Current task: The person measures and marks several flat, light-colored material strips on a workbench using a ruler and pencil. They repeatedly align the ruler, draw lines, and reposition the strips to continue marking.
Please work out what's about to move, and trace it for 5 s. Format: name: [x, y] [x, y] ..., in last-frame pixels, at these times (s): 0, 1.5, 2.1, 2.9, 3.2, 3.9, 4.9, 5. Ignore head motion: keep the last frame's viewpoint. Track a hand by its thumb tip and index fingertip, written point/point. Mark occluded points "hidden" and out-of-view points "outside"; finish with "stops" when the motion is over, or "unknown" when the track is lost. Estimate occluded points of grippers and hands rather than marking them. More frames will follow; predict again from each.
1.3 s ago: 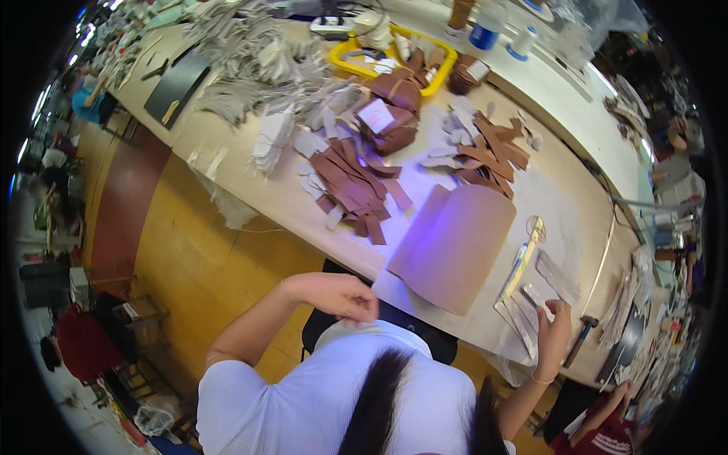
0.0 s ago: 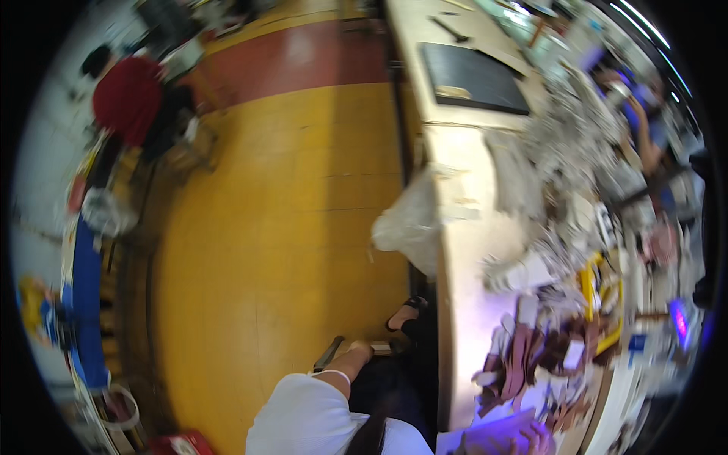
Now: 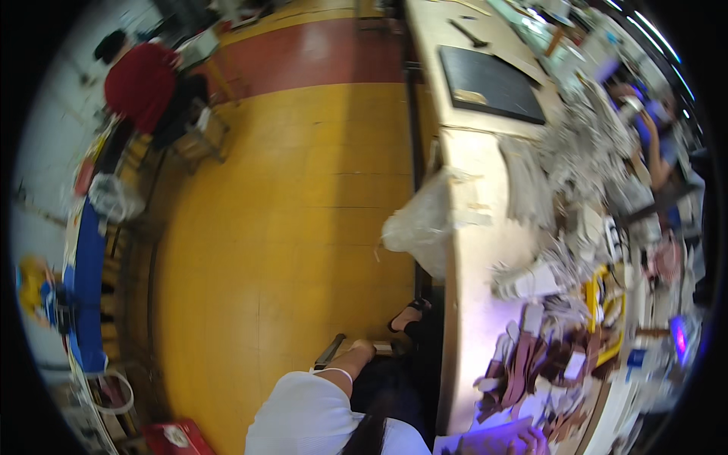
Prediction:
curled brown cardboard sheet: [489, 440] [489, 440] [489, 440] [489, 440] [489, 440] [489, 440] [496, 425] [501, 425]
left hand: [368, 356]/[368, 352] [372, 344]/[374, 341] [365, 344]/[367, 340] [365, 358]/[367, 354] [376, 353]/[376, 348] [447, 403]/[439, 390] [501, 447]/[538, 431] [507, 449]/[538, 426]
right hand: [518, 432]/[525, 421] [525, 379]/[530, 372] [525, 384]/[531, 377] [526, 396]/[532, 391] [529, 414]/[536, 408] outside unknown

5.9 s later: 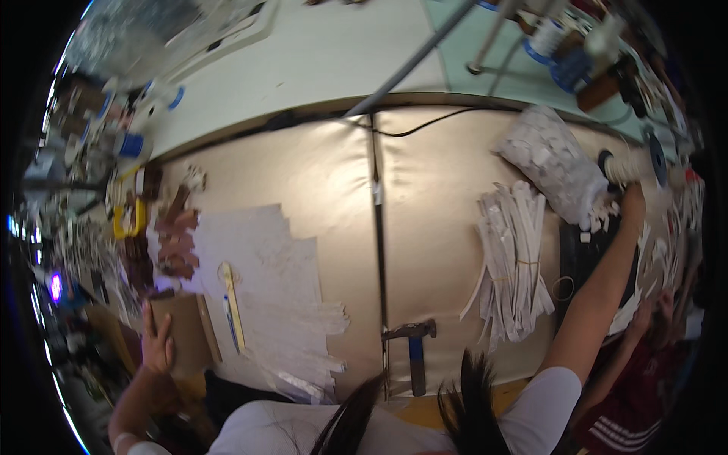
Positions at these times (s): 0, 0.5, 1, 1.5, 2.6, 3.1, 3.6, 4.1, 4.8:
green pencil: hidden hidden [271, 279] [275, 220] [321, 306] [291, 258] [226, 254] [115, 299] [109, 331]
yellow ruler template: [233, 307] [233, 307] [233, 307] [238, 275] [242, 341] [209, 305] [168, 281] [93, 323] [88, 339]
banded bundle of gray strips: hidden hidden hidden hidden [131, 271] [117, 297] [94, 335] [93, 336] [99, 338]
curled brown cardboard sheet: [180, 332] [199, 326] [199, 316] [201, 315] [163, 333] stops
left hand: [170, 338]/[168, 314] [186, 332]/[187, 312] [195, 321]/[191, 305] [207, 326]/[203, 305] [124, 259]/[121, 270] [114, 297]/[116, 288] [100, 328]/[100, 319] [108, 331]/[96, 323] [113, 337]/[100, 318]

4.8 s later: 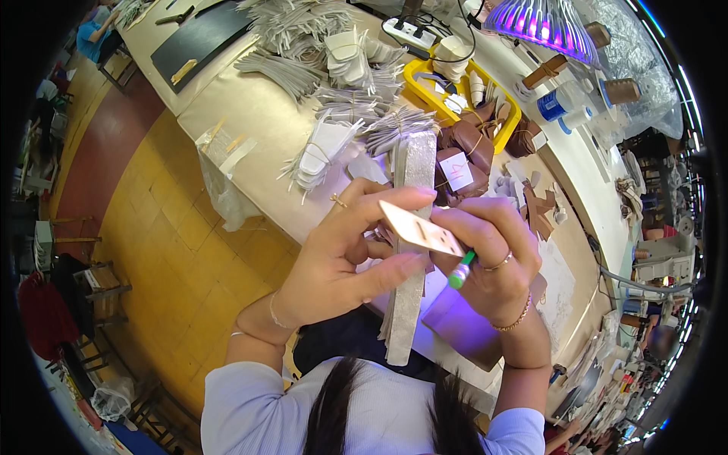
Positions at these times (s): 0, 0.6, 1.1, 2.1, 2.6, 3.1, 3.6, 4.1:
green pencil: [465, 265] [443, 322] [467, 253] [428, 235] [505, 208] [532, 192] [582, 263] [536, 382]
yellow ruler template: [444, 240] [427, 304] [453, 232] [419, 222] [494, 186] [525, 171] [572, 261] [541, 380]
banded bundle of gray strips: [409, 248] [413, 212] [293, 167] [252, 122] [252, 122] [252, 122] [252, 122] hidden
banded bundle of gray strips: [280, 73] [280, 73] [280, 73] [248, 59] [428, 202] [322, 124] [478, 178] hidden
left hand: [415, 269]/[429, 191] [412, 255]/[428, 188] [293, 148]/[287, 107] [235, 57]/[188, 52] [431, 226]/[434, 151] [295, 81]/[275, 57] [233, 56]/[208, 38] [490, 375]/[527, 332]
right hand: [426, 239]/[434, 209] [433, 284]/[424, 258] [450, 238]/[448, 205] [424, 237]/[424, 206] [457, 198]/[465, 174] [495, 187]/[504, 177] [571, 272]/[558, 267] [530, 382]/[531, 380]

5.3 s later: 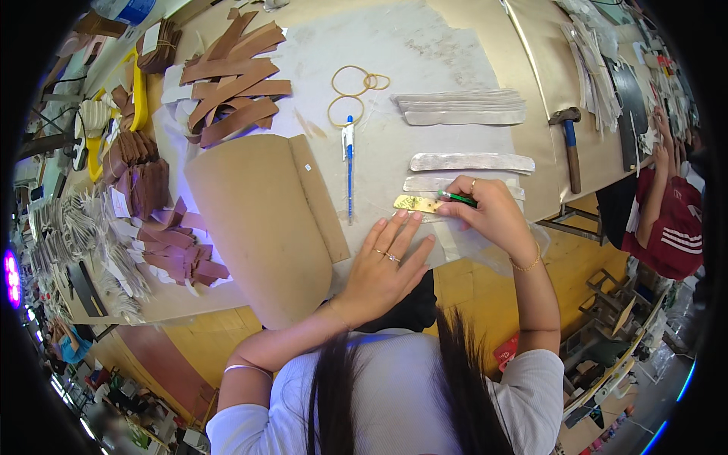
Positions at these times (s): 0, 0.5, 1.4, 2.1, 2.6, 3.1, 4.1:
green pencil: [460, 198] [460, 202] [515, 219] [488, 213] [478, 208] [472, 239] [490, 243]
yellow ruler template: [444, 207] [444, 209] [456, 210] [457, 211] [459, 211] [453, 209] [463, 212]
left hand: [421, 269]/[431, 238] [422, 266]/[434, 236] [420, 250]/[428, 212] [424, 246]/[427, 212] [425, 245]/[427, 210] [415, 265]/[421, 227] [415, 263]/[415, 225]
right hand: [440, 208]/[448, 200] [442, 213]/[448, 202] [496, 200]/[516, 204] [434, 190]/[449, 206] [430, 187]/[447, 203] [455, 220]/[459, 199] [472, 217]/[477, 207]

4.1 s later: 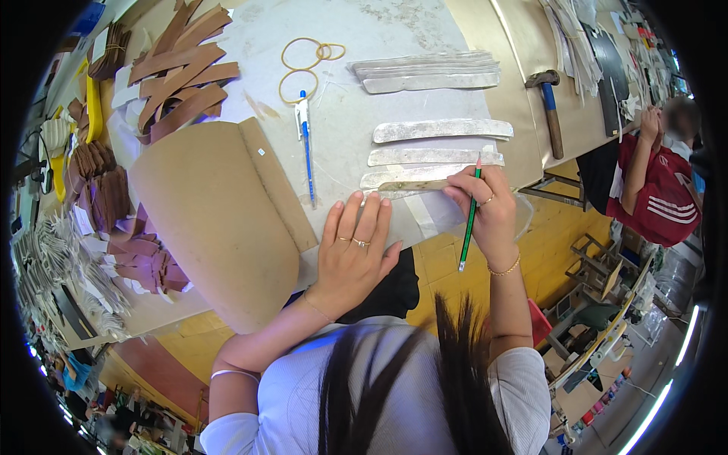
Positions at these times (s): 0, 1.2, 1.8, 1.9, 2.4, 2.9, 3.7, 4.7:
green pencil: [470, 216] [453, 214] [449, 213] [457, 214] [476, 214] [466, 203] [462, 220] [465, 223]
yellow ruler template: [438, 184] [428, 195] [431, 191] [432, 189] [429, 189] [430, 186] [430, 186] [425, 200]
left hand: [391, 243]/[386, 203] [395, 266]/[404, 233] [398, 254]/[393, 203] [399, 252]/[392, 199] [400, 251]/[391, 197] [401, 248]/[393, 194] [400, 249]/[394, 196] [383, 261]/[395, 239]
right hand: [448, 189]/[453, 179] [428, 195]/[430, 184] [427, 192]/[430, 181] [433, 190]/[433, 176] [420, 187]/[426, 181] [408, 175]/[425, 190] [424, 189]/[432, 165] [435, 210]/[443, 196]

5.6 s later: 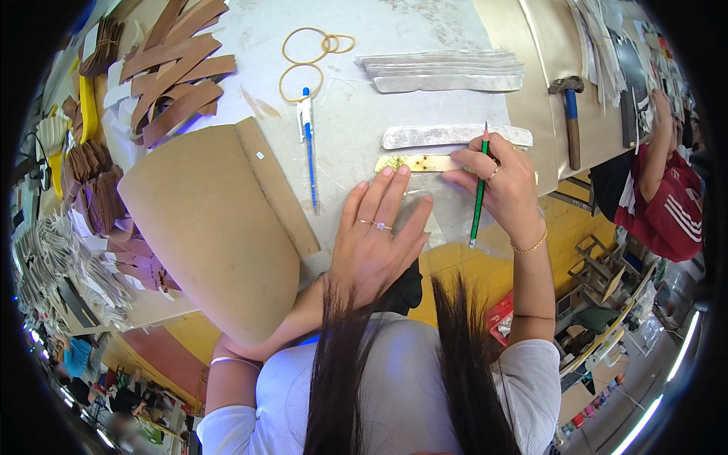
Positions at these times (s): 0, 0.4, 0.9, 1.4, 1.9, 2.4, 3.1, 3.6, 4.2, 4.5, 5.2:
green pencil: [479, 188] [478, 187] [485, 199] [495, 186] [468, 185] [479, 197] [510, 178] [500, 170] [497, 169] [494, 169] [519, 141]
yellow ruler template: [449, 163] [449, 163] [455, 161] [451, 160] [451, 161] [452, 163] [462, 150] [453, 144] stops
right hand: [446, 176]/[458, 158] [451, 176]/[460, 155] [461, 171]/[468, 149] [433, 147]/[442, 163] [417, 148]/[433, 164] [458, 177]/[462, 153] [474, 163]/[487, 140] [463, 158]/[476, 135] [463, 158]/[473, 132] [462, 157]/[470, 132] [441, 130]/[447, 129]

